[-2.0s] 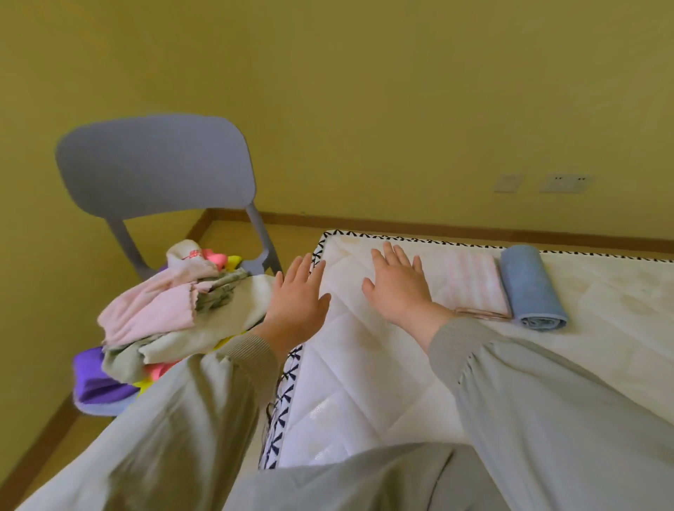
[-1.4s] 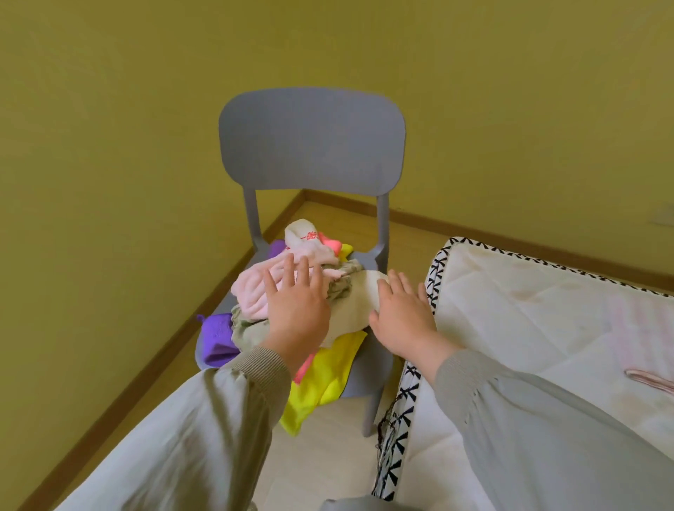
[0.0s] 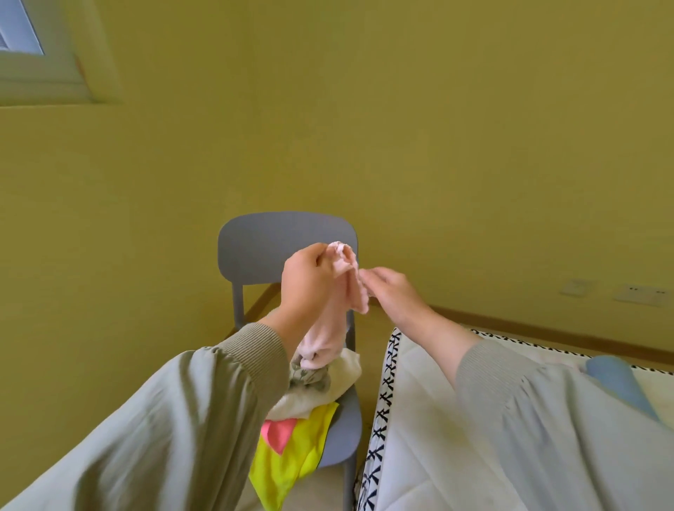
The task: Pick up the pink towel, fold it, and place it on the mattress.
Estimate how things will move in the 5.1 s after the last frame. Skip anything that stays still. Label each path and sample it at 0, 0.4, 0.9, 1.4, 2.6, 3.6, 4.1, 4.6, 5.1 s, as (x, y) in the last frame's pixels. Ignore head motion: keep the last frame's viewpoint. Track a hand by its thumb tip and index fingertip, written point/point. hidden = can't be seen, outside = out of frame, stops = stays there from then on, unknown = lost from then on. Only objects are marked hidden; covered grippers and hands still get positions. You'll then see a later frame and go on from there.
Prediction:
pink towel: (333, 311) (392, 332) (416, 333) (589, 357) (519, 346) (467, 322) (465, 403) (451, 393) (464, 383)
left hand: (332, 249)/(336, 270) (386, 201)/(391, 226) (518, 93)/(507, 152) unknown
right hand: (357, 273)/(354, 285) (413, 254)/(445, 257) (508, 158)/(570, 155) unknown

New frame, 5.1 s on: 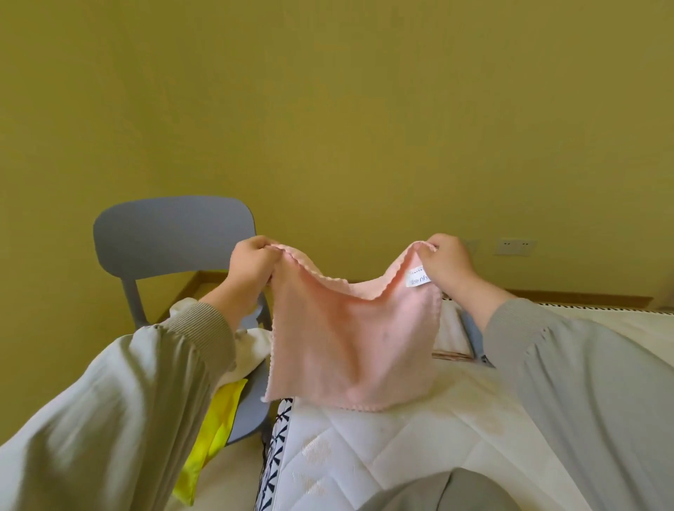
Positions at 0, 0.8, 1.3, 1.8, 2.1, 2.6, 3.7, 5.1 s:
pink towel: (353, 337) (344, 375) (343, 372) (343, 396) (349, 402) (344, 406) (354, 363) (351, 369)
left hand: (272, 254)/(282, 253) (253, 295)/(263, 298) (273, 304)/(273, 294) (259, 359)/(266, 360) (271, 389)/(267, 381) (274, 363)/(264, 352) (308, 385)/(315, 392) (279, 408)/(285, 396)
right hand: (420, 244)/(422, 258) (414, 287)/(425, 298) (419, 289)/(414, 284) (432, 365)/(427, 362) (435, 386)/(441, 392) (410, 374)/(424, 382) (397, 388)/(389, 383) (412, 411)/(402, 412)

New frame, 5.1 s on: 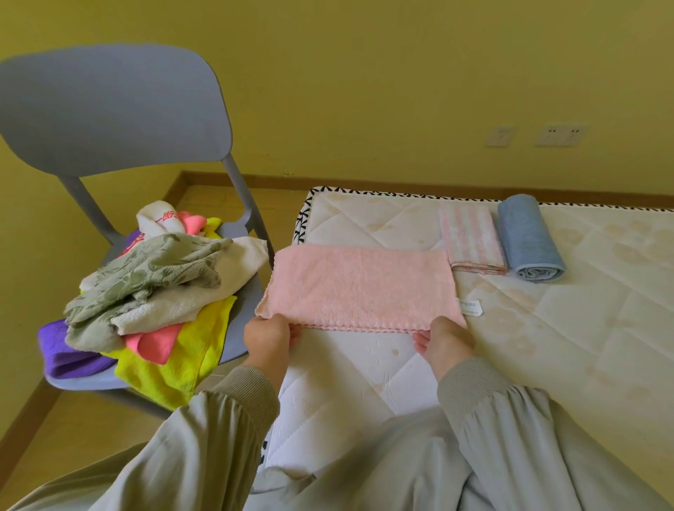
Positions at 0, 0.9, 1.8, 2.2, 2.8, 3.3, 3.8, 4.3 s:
pink towel: (360, 287) (367, 287) (362, 284) (362, 284) (369, 284) (366, 284) (344, 275) (306, 230)
left hand: (277, 328)/(282, 316) (343, 307)/(342, 296) (328, 279)/(316, 255) (366, 312)/(361, 282) (366, 317)/(359, 285) (365, 318)/(359, 285) (348, 250)/(342, 243) (321, 158)/(324, 155)
right hand: (430, 331)/(418, 330) (402, 304)/(430, 290) (383, 272)/(394, 252) (400, 273)/(419, 257) (442, 303)/(446, 304) (441, 292)/(443, 292) (412, 231)/(399, 214) (388, 120)/(354, 139)

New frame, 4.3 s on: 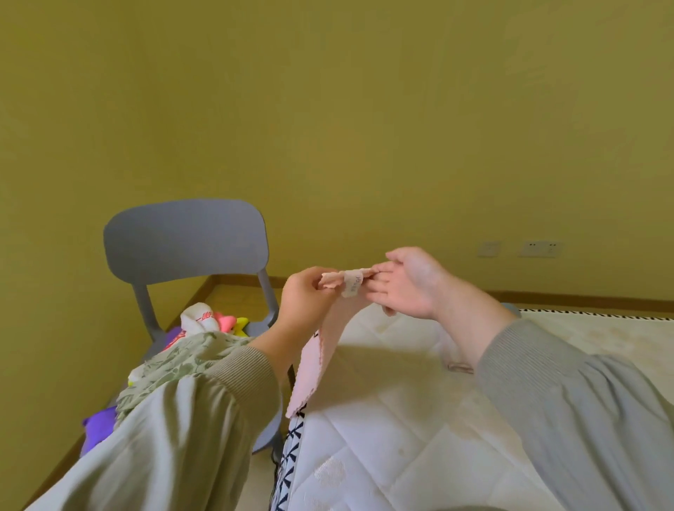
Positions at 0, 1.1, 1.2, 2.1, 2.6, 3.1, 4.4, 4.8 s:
pink towel: (326, 335) (402, 343) (400, 344) (370, 318) (389, 376) (379, 408) (382, 396) (381, 396)
left hand: (337, 283)/(339, 280) (363, 283)/(362, 276) (373, 285)/(360, 279) (335, 265)/(335, 270) (342, 262)/(341, 268) (329, 325)/(330, 338) (345, 350)/(346, 345) (344, 351)/(347, 344)
right hand: (383, 260)/(360, 269) (384, 264)/(396, 264) (382, 262)/(396, 262) (427, 250)/(426, 256) (421, 258)/(416, 258) (403, 318)/(405, 328) (392, 341)/(394, 341) (392, 344)/(396, 342)

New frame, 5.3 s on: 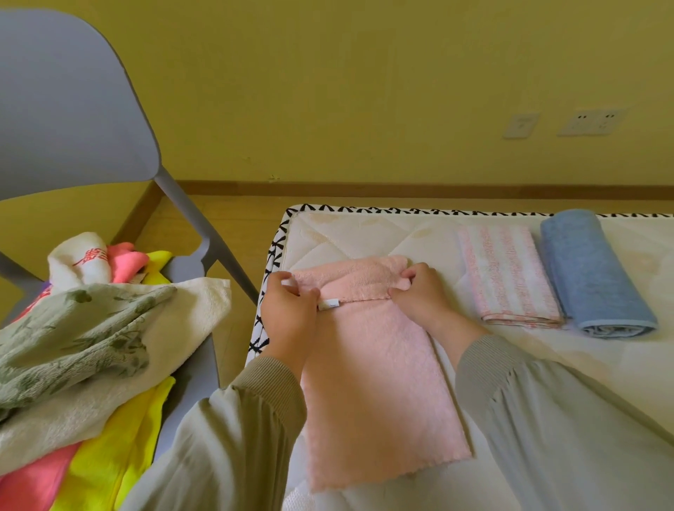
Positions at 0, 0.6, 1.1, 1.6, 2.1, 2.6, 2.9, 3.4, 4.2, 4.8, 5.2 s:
left hand: (310, 287)/(298, 276) (324, 301)/(315, 297) (310, 310)/(317, 300) (294, 305)/(305, 304) (331, 314)/(319, 284) (331, 317)/(317, 308) (333, 316)/(303, 331) (319, 338)/(307, 335) (315, 329)/(314, 345) (318, 356)/(309, 348) (292, 374)/(305, 363)
right hand: (388, 287)/(401, 273) (388, 288)/(392, 287) (404, 299)/(396, 277) (410, 290)/(396, 286) (396, 300)/(391, 278) (415, 289)/(416, 276) (409, 292)/(413, 294) (412, 331)/(406, 321) (421, 302)/(418, 325) (416, 356)/(411, 336) (428, 342)/(418, 335)

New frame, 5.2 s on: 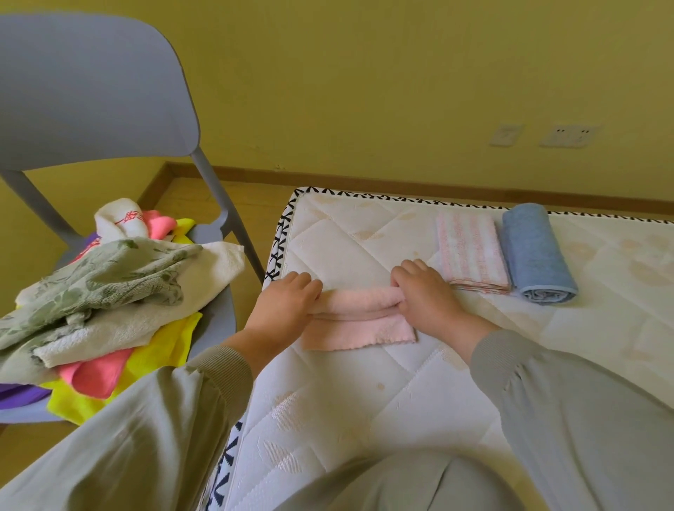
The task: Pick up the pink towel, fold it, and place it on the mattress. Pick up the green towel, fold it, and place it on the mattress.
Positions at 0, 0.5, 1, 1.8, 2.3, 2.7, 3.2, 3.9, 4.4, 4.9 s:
pink towel: (357, 314) (360, 323) (362, 332) (434, 315) (482, 314) (484, 312) (498, 308) stops
green patterned towel: (100, 287) (100, 287) (100, 287) (100, 287) (100, 287) (100, 287) (100, 287) (100, 287) (112, 295) (136, 257)
left hand: (294, 314)/(305, 303) (343, 308)/(337, 312) (344, 329)/(334, 305) (425, 319)/(406, 306) (475, 309)/(455, 297) (472, 312)/(478, 297) (457, 316)/(461, 283) (192, 305)/(185, 245) (121, 281)/(119, 265) (80, 209)/(97, 226)
right hand: (402, 296)/(395, 288) (377, 309)/(394, 324) (381, 330)/(390, 305) (486, 307)/(497, 304) (558, 307)/(577, 314) (551, 310)/(563, 301) (503, 313)/(507, 304) (269, 281)/(280, 242) (186, 279)/(188, 239) (207, 253)/(212, 207)

